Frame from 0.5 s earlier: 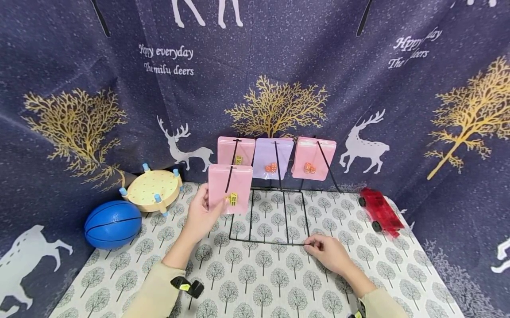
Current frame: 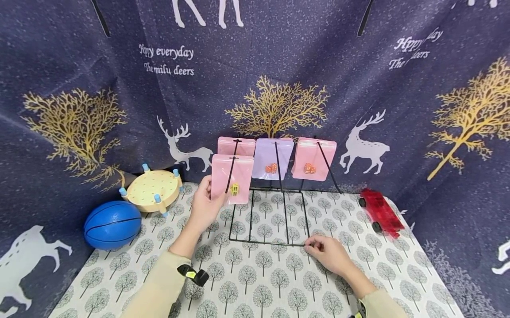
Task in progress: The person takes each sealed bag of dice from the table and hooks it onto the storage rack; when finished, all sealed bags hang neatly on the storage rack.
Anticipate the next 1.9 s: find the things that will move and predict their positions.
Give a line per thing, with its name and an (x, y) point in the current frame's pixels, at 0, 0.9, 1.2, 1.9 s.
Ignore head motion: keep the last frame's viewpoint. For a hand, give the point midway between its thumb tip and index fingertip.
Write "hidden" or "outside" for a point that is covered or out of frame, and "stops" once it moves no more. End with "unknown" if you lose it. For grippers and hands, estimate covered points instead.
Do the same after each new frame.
pink sealed bag with yellow dice: (232, 179) (236, 167) (235, 165) (236, 160)
left hand: (224, 186) (228, 170) (226, 170) (223, 176)

